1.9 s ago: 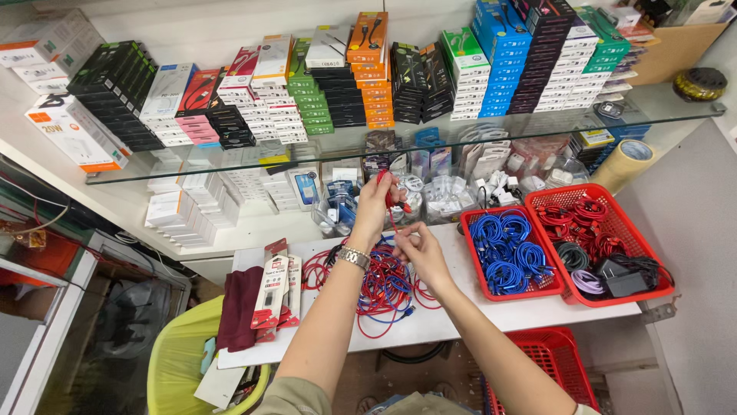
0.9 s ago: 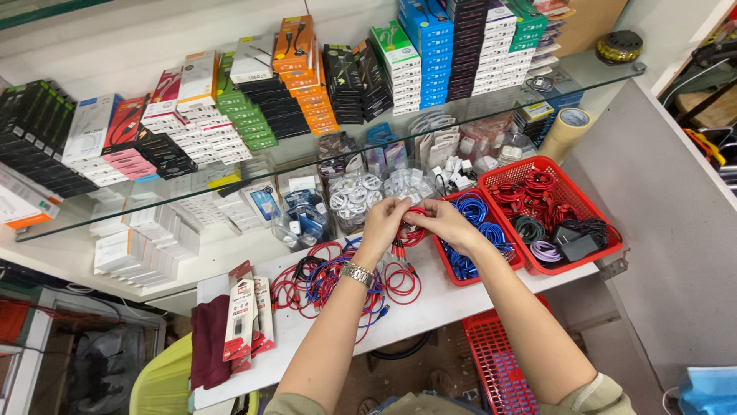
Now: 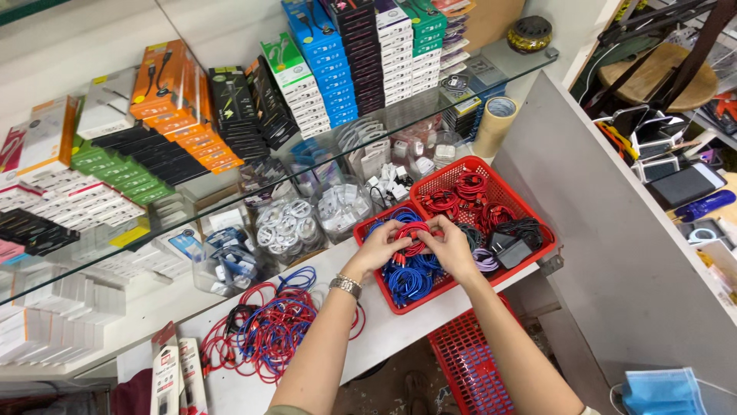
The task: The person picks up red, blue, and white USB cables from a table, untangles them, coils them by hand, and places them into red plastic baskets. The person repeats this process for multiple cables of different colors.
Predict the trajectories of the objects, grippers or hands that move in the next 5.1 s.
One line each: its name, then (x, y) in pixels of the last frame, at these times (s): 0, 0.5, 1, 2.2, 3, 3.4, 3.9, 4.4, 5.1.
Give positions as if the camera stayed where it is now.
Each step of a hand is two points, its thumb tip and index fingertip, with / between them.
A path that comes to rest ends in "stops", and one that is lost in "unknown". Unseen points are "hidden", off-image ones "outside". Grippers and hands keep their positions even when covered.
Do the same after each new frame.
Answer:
red USB cable: (413, 237) (498, 204) (504, 201) (479, 225) stops
red USB cable: hidden hidden hidden (291, 266) (256, 272) (299, 263) (271, 230) (268, 262) (259, 250)
left hand: (411, 239)/(411, 229) (482, 208)/(473, 195) (493, 224)/(496, 211) (276, 265)/(283, 258) (243, 300)/(261, 288) (253, 278)/(260, 288) (270, 288)/(274, 293) (251, 272)/(259, 278) (256, 312)/(263, 316)
right hand: (419, 233)/(423, 230) (508, 205)/(510, 194) (512, 204)/(517, 192) (303, 266)/(303, 261) (238, 239)/(245, 239) (328, 236)/(336, 234) (284, 208)/(280, 218) (282, 266)/(251, 234) (294, 246)/(271, 217)

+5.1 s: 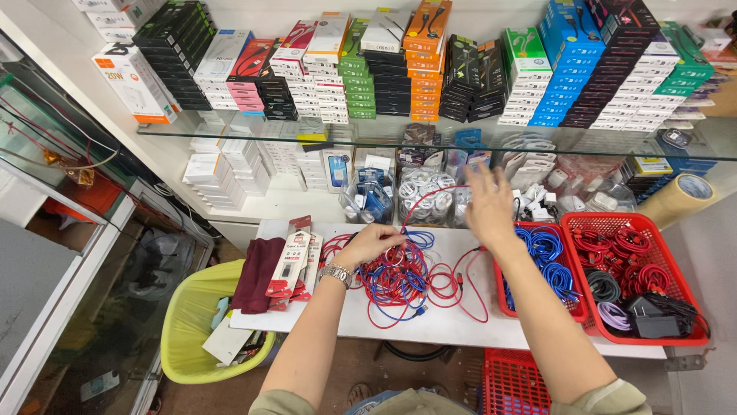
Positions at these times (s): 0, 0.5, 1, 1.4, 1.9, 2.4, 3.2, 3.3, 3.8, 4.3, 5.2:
red USB cable: (435, 193) (458, 275) (459, 280) (443, 200) (425, 212) (398, 226) (418, 179) (429, 178) (368, 195) (381, 201) (371, 166)
left hand: (404, 240)/(404, 248) (394, 226)/(391, 234) (401, 255)/(400, 254) (413, 245)/(416, 250) (415, 223)/(420, 232) (394, 237)/(397, 241) (404, 208)/(409, 222) (397, 212)/(402, 228) (371, 194)/(376, 201) (372, 182)/(381, 186) (387, 168)/(388, 172)
right hand: (468, 203)/(466, 169) (427, 230)/(424, 221) (441, 278)/(434, 271) (469, 197)/(464, 186) (437, 208)/(434, 204) (409, 214)/(409, 212) (444, 167)/(438, 168) (463, 162)/(459, 164) (377, 250)/(367, 254) (396, 216)/(388, 223) (411, 228)/(401, 232)

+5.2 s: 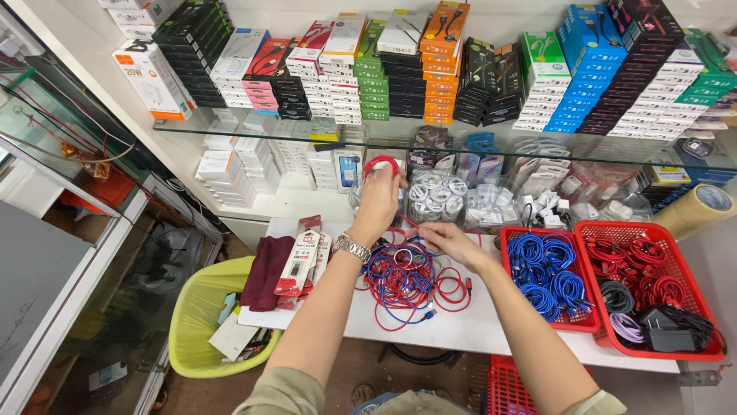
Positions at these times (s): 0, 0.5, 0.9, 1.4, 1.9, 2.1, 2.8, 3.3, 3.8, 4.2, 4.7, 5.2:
red USB cable: (382, 171) (404, 181) (365, 187) (402, 162) (423, 205) (416, 180) (473, 229) (571, 234) (624, 247) (633, 244) (644, 226) (631, 221)
left hand: (399, 172)/(399, 176) (388, 163)/(401, 165) (387, 197)/(376, 206) (398, 148)/(408, 157) (416, 194)/(404, 212) (413, 163)/(422, 174) (471, 208)/(466, 222) (534, 231)/(540, 231) (577, 254)/(585, 248) (595, 255)/(600, 252) (610, 238)/(604, 217) (575, 244)/(581, 237)
right hand: (421, 233)/(410, 237) (434, 216)/(427, 224) (455, 214)/(452, 212) (422, 216)/(417, 218) (456, 194)/(451, 192) (422, 220)/(417, 216) (467, 225)/(462, 216) (555, 232)/(547, 229) (593, 255)/(594, 253) (606, 252)/(613, 255) (620, 248)/(624, 244) (600, 232)/(612, 227)

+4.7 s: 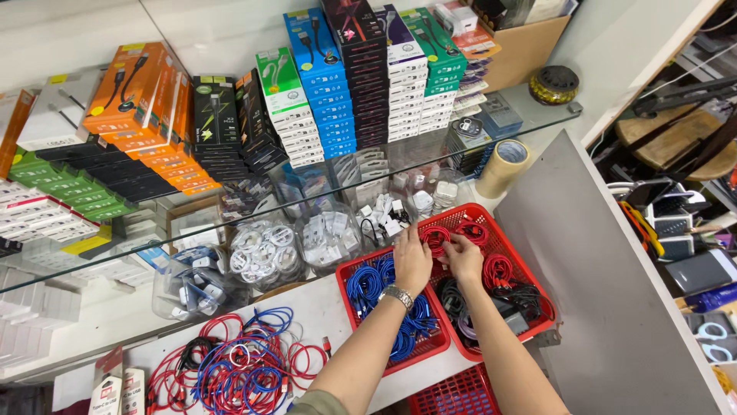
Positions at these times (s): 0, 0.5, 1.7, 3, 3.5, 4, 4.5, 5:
red USB cable: (436, 241) (421, 244) (402, 282) stops
red USB cable: hidden hidden (203, 333) (179, 339) (125, 349) (119, 322) (98, 325) (177, 314)
blue USB cable: (269, 322) (269, 322) (269, 322) (269, 322) (269, 322) (269, 322) (269, 322) (249, 320)
left hand: (427, 246)/(417, 225) (397, 268)/(401, 256) (210, 354)/(222, 338) (168, 302)/(188, 307) (80, 336)/(105, 342) (130, 311)/(161, 312) (58, 318)/(95, 317) (144, 372)/(147, 387)
right hand: (444, 246)/(447, 238) (418, 242)/(428, 232) (204, 332)/(208, 320) (171, 340)/(176, 338) (170, 331)/(171, 334) (142, 320)/(149, 323) (188, 355)/(189, 354) (211, 282)/(231, 283)

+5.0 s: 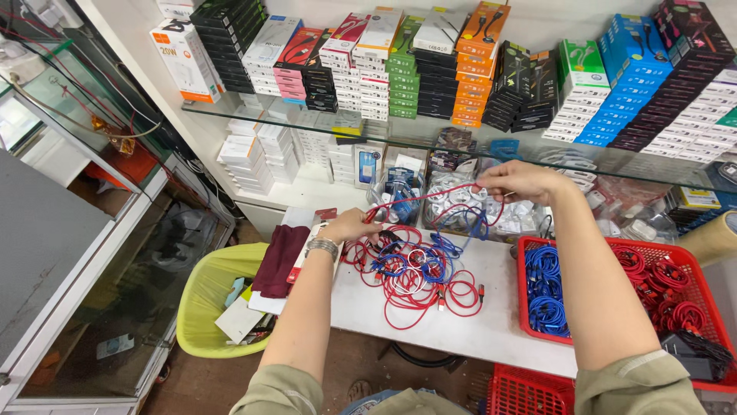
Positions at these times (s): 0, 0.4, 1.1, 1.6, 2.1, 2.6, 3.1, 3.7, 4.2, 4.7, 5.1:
red USB cable: (432, 195) (429, 188) (469, 191) (437, 194) (443, 188) (388, 176) (422, 195) (400, 183) (408, 151) (425, 205) (430, 179)
blue USB cable: (461, 231) (488, 252) (494, 280) stops
left hand: (382, 224)/(376, 236) (355, 175)/(365, 180) (437, 198)/(441, 211) (424, 197)/(439, 202) (410, 199)/(414, 215) (380, 151)/(391, 148) (409, 195)/(411, 209) (406, 173)/(404, 182) (405, 137)/(417, 140) (424, 193)/(417, 210) (440, 178)/(434, 180)
right hand: (479, 181)/(487, 190) (512, 195)/(509, 203) (526, 144)/(513, 154) (460, 182)/(452, 185) (468, 188)/(461, 189) (394, 231)/(382, 242) (466, 166)/(459, 175) (421, 219)/(415, 225) (419, 216)/(408, 220) (475, 189)/(470, 188) (448, 223)/(440, 224)

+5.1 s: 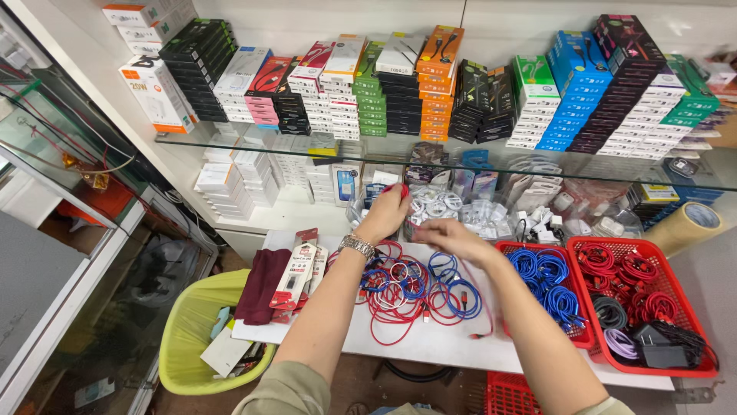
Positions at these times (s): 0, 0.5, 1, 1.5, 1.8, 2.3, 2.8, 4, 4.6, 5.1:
red USB cable: (402, 196) (427, 178) (439, 211) (427, 229) (440, 243) (468, 242) (463, 242) (602, 281) (668, 309) (622, 273)
left hand: (411, 194)/(407, 196) (420, 163)/(431, 165) (433, 193)/(427, 209) (431, 216)/(433, 229) (451, 223)/(455, 236) (466, 242)/(470, 239) (459, 240)/(453, 239) (589, 278)/(587, 270) (655, 307)/(647, 298) (617, 265)/(614, 265)
right hand: (422, 236)/(415, 238) (421, 244)/(408, 249) (462, 208)/(455, 208) (447, 221)/(446, 213) (460, 231)/(452, 230) (484, 230)/(483, 231) (477, 241)/(481, 233) (620, 287)/(620, 280) (685, 311)/(700, 312) (628, 261)/(631, 260)

